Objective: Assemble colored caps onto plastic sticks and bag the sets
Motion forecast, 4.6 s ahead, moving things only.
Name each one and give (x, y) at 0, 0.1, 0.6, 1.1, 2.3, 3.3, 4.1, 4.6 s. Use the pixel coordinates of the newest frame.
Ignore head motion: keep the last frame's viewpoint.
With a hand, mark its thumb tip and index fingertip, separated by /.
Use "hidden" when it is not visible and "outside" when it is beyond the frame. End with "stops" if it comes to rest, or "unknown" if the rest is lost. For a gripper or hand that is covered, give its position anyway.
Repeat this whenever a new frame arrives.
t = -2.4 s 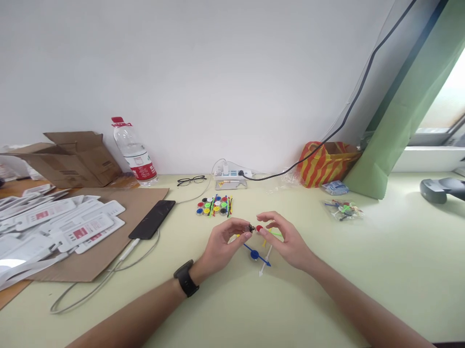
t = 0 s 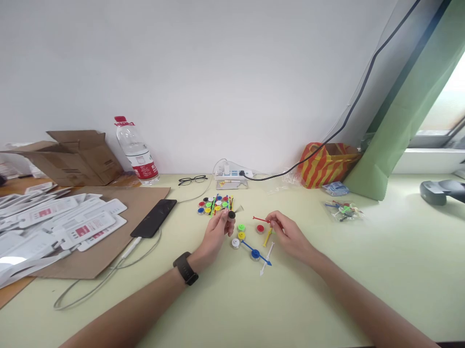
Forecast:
black cap with arrow stick: (232, 215) (231, 215) (231, 215) (231, 216) (232, 217) (234, 217) (234, 218) (251, 227)
red arrow stick: (262, 219) (259, 222) (257, 225) (256, 226) (256, 227) (254, 222) stops
left hand: (229, 210)/(231, 222) (229, 210)/(231, 222) (229, 210)/(232, 221) (229, 211)/(232, 221) (229, 211)/(233, 221) (231, 211)/(233, 222) (232, 213)/(233, 224) (250, 231)/(249, 228)
right hand: (272, 222)/(268, 225) (268, 225)/(264, 227) (264, 226)/(261, 229) (261, 224)/(261, 223) (264, 219)/(266, 219) (268, 229)/(257, 228) (259, 228)/(259, 233) (261, 228)/(259, 231)

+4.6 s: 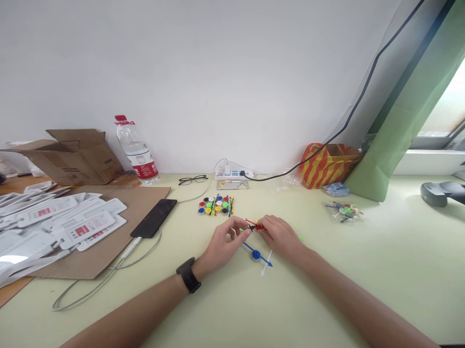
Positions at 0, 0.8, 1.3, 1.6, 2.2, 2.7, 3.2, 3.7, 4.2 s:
black cap with arrow stick: (252, 228) (258, 236) (260, 224) stops
red arrow stick: (255, 224) (258, 223) (272, 213) (280, 211) (276, 211) (274, 212) (273, 213) (272, 209) (269, 212)
red round cap: (259, 227) (261, 225) (273, 216) (282, 214) (278, 213) (275, 214) (274, 214) (274, 212) (271, 214)
right hand: (261, 228)/(260, 232) (267, 226)/(264, 230) (279, 219)/(277, 223) (288, 217)/(285, 220) (284, 215)/(280, 216) (281, 216)/(276, 217) (280, 216)/(275, 216) (281, 216)/(276, 214) (278, 218)/(273, 217)

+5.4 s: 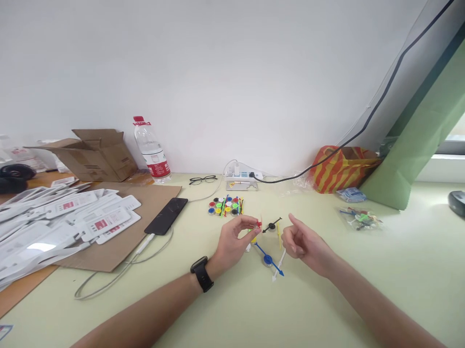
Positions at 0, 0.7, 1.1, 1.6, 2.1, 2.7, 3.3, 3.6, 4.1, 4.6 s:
red arrow stick: (261, 225) (262, 225) (265, 229) (267, 229) (264, 228) (267, 229) (270, 242) stops
red round cap: (259, 225) (260, 227) (263, 229) (263, 229) (262, 226) (268, 231) (269, 242) stops
left hand: (262, 231)/(260, 225) (263, 232)/(260, 226) (264, 233)/(264, 227) (264, 234)/(264, 228) (264, 233)/(261, 228) (268, 242)/(266, 233) (252, 232)/(259, 227) (252, 231)/(257, 228) (249, 225)/(252, 223) (252, 226)/(252, 219)
right hand: (288, 218)/(296, 251) (287, 216)/(274, 219) (281, 225)/(274, 208) (278, 225)/(265, 221) (295, 209)/(291, 234) (270, 235)/(266, 233) (294, 232)/(293, 233) (303, 241)/(303, 242) (304, 236)/(306, 239) (284, 226)/(283, 226)

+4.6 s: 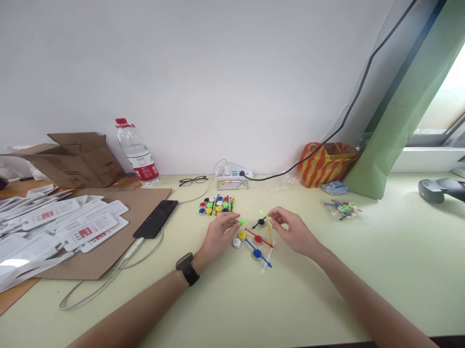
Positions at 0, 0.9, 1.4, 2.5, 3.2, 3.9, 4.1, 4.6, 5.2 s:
green round cap: (241, 222) (249, 230) (249, 235) (251, 236) (249, 231) (253, 235) (253, 239) (260, 235) hidden
green arrow stick: (266, 215) (245, 231) (247, 237) (252, 241) (250, 233) (254, 236) (255, 243) (262, 237) (288, 221)
left hand: (241, 224)/(242, 217) (252, 239)/(252, 226) (253, 241)/(255, 233) (250, 237)/(251, 231) (248, 234)/(248, 229) (252, 242)/(252, 236) (254, 246)/(255, 240) (253, 249)/(253, 228) (243, 237)/(244, 233)
right hand: (272, 222)/(271, 222) (258, 236)/(256, 237) (256, 239)/(258, 241) (265, 231)/(255, 221) (266, 228)/(259, 231) (258, 239)/(259, 245) (256, 241)/(261, 251) (261, 233)/(269, 244) (284, 223)/(288, 227)

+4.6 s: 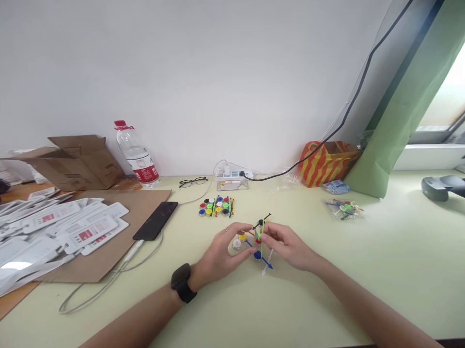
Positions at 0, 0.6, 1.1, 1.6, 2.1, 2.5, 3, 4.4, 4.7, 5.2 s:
green round cap: (259, 236) hidden hidden hidden hidden (285, 225) stops
green arrow stick: (262, 238) (288, 222) hidden hidden hidden (286, 225) stops
yellow round cap: (243, 237) (241, 235) (238, 230) (240, 227) (244, 229) (249, 233) stops
yellow arrow stick: hidden (268, 232) (268, 231) (267, 229) (268, 213) (246, 229) (245, 234) (250, 240) (250, 234) (250, 236)
left hand: (253, 251)/(253, 229) (243, 238)/(244, 234) (240, 233)/(241, 226) (244, 231)/(244, 225) (249, 236)/(249, 226) (254, 239)/(257, 234) (253, 240)/(257, 233) (247, 237)/(248, 231) stops
right hand: (261, 234)/(269, 245) (284, 223)/(289, 227) (272, 237)/(271, 243) (276, 237)/(269, 237) (277, 224)/(269, 215) (263, 236)/(254, 233) (266, 238)/(256, 241) (267, 234)/(259, 217) (269, 239)/(285, 261) (266, 228)/(275, 253)

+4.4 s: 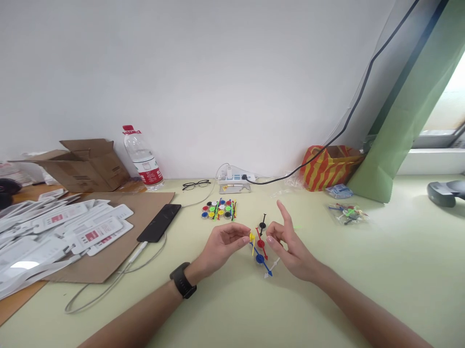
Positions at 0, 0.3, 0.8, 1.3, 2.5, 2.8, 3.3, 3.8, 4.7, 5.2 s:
yellow round cap: (252, 237) (252, 235) (251, 237) (250, 236) (323, 189) (297, 216) stops
yellow arrow stick: (253, 243) (253, 237) (252, 238) (251, 237) (324, 184) (296, 215) stops
white round cap: hidden hidden hidden hidden hidden hidden (236, 237) (238, 242) (232, 224) (250, 237)
white arrow stick: (272, 267) (272, 267) (272, 267) (272, 267) (272, 267) (272, 267) (272, 267) (277, 267) (278, 249) (263, 232)
left hand: (250, 240)/(251, 234) (250, 239)/(250, 233) (250, 239)/(250, 235) (249, 238)/(251, 233) (242, 237)/(244, 238) (242, 238)/(242, 239) (242, 240)/(240, 238) (248, 243)/(245, 244) (236, 225)/(229, 227) (258, 248)/(259, 236)
right hand: (270, 237)/(262, 220) (272, 242)/(288, 265) (269, 230)/(278, 256) (270, 231)/(276, 255) (324, 195)/(326, 200) (301, 220)/(306, 227) (283, 239)/(285, 241) (285, 262)/(281, 263) (284, 250)/(288, 252) (268, 231)/(261, 228)

